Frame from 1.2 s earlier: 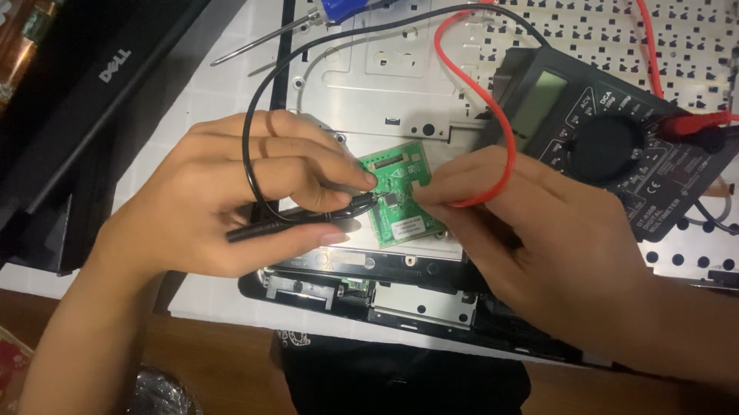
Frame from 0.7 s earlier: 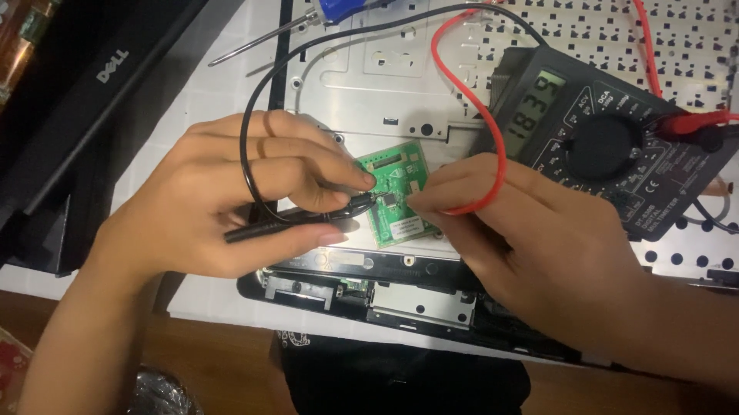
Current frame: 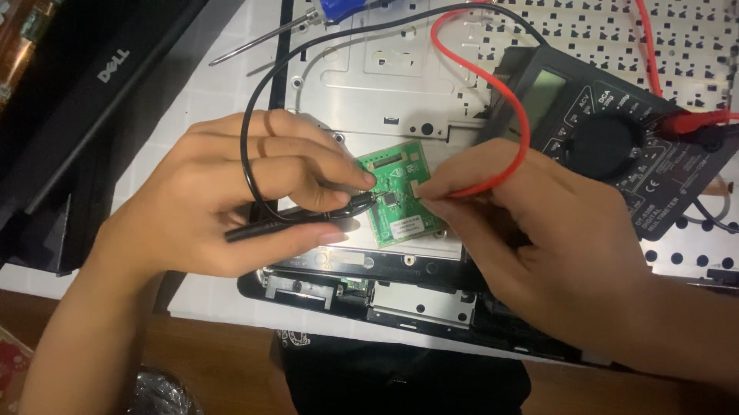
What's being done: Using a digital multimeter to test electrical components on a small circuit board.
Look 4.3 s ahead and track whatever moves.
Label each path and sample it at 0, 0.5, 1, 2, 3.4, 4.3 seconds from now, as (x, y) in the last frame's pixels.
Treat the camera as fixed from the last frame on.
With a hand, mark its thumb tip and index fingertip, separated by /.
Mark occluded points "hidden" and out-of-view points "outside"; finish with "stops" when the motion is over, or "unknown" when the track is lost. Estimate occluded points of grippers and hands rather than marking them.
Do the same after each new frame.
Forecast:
red multimeter probe: (439, 196) (437, 200) (434, 204) (435, 202) (436, 203) (457, 177)
right hand: (438, 206)/(429, 189) (440, 209)/(428, 194) (432, 214)/(427, 200) (435, 213)/(426, 200) (429, 215)/(429, 206) (458, 183)/(445, 172)

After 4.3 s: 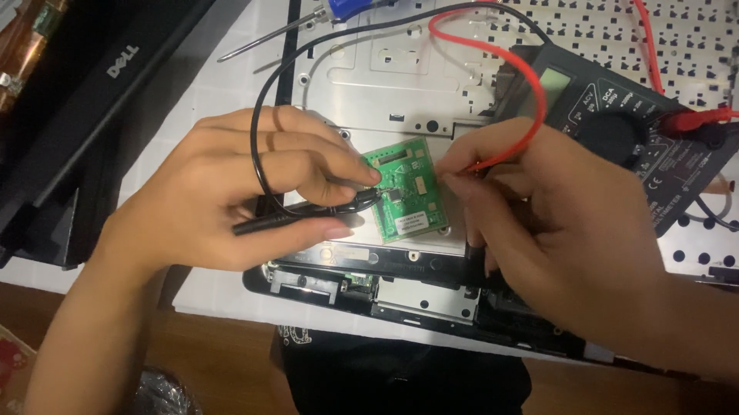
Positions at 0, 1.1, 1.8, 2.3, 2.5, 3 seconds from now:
small green circuit board: (405, 189) (403, 193) (407, 189) (399, 194) (403, 196) (384, 201)
black multimeter probe: (306, 213) (300, 210) (337, 257) (332, 251) (342, 227) (333, 142)
red multimeter probe: (462, 173) (442, 191) (466, 178) (461, 183) (464, 182) (456, 184)
left hand: (353, 232)/(343, 210) (345, 230)/(335, 208) (375, 253)/(393, 175) (377, 253)/(391, 175) (394, 263)/(412, 175) (402, 176)/(346, 189)
right hand: (463, 178)/(451, 168) (446, 202)/(432, 184) (468, 187)/(454, 173) (472, 191)/(456, 180) (472, 187)/(459, 175) (462, 189)/(456, 176)

